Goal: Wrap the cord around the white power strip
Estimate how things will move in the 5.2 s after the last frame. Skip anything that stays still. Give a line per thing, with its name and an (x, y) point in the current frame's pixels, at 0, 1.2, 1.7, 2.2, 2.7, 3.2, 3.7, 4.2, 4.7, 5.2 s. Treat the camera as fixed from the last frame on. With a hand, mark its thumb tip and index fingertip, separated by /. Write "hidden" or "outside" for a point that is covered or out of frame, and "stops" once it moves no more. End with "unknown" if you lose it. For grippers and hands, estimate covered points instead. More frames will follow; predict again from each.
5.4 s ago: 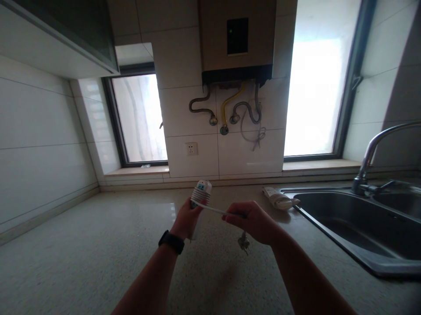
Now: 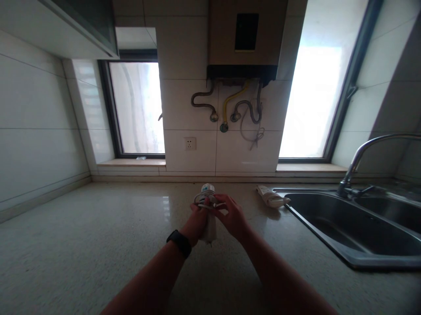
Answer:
white power strip with cord: (209, 214) (204, 212) (205, 209) (204, 208) (210, 208) (204, 205) (207, 203) (199, 202) (209, 206) (212, 209)
right hand: (212, 211)/(215, 200) (209, 212)/(208, 202) (215, 205)/(209, 194) (215, 204)/(209, 197) (223, 199)/(218, 194) (216, 203)/(215, 197) (219, 207)/(217, 199) (223, 207)/(221, 207) (218, 201)/(218, 211) (224, 202)/(220, 210)

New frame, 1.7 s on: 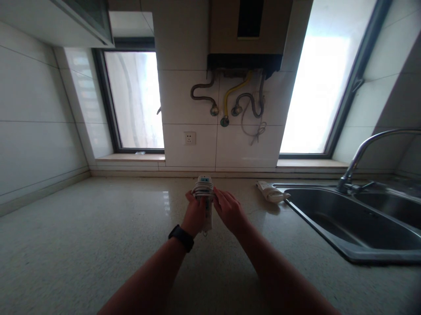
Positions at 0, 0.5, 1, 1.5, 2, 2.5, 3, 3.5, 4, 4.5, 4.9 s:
white power strip with cord: (205, 204) (204, 203) (210, 203) (204, 200) (207, 198) (199, 197) (209, 201) (213, 203) (217, 209) (210, 207) (212, 203)
right hand: (215, 199)/(210, 189) (215, 199)/(209, 192) (223, 193)/(218, 189) (217, 198)/(215, 191) (219, 201)/(217, 194) (223, 202)/(222, 202) (218, 195)/(218, 205) (224, 196)/(221, 205) (232, 202)/(225, 209) (223, 198)/(217, 198) (219, 197)/(216, 190)

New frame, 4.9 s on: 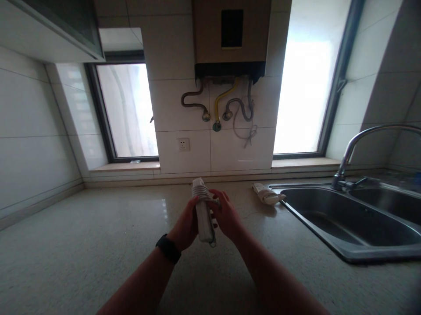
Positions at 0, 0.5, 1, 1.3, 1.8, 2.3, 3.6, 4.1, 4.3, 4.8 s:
white power strip with cord: (203, 210) (197, 211) (198, 210) (201, 211) (202, 216) (206, 210) (205, 212) (205, 208) (203, 209) (207, 202)
left hand: (198, 197)/(212, 199) (197, 197)/(203, 203) (206, 203)/(201, 196) (209, 207)/(203, 196) (207, 213)/(209, 206) (204, 204)/(213, 207) (212, 209)/(213, 212) (208, 207)/(209, 204) (205, 207)/(208, 203) (202, 204)/(203, 200)
right hand: (210, 203)/(208, 196) (205, 206)/(202, 201) (211, 204)/(216, 209) (214, 205)/(216, 211) (214, 213)/(209, 212) (212, 207)/(207, 197) (214, 207)/(219, 217) (214, 200)/(218, 202) (213, 200)/(217, 201) (208, 209)/(206, 200)

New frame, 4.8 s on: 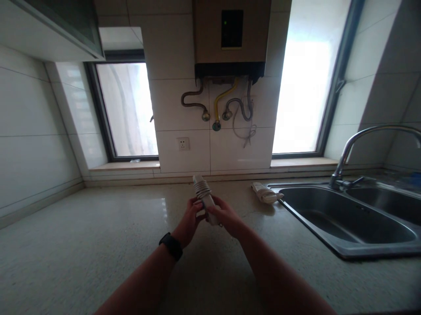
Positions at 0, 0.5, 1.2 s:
white power strip with cord: (207, 200) (203, 202) (205, 219)
left hand: (201, 203)/(203, 198) (202, 203)/(204, 199) (206, 223)/(202, 201)
right hand: (207, 207)/(205, 198) (211, 207)/(206, 204) (217, 214)/(216, 197)

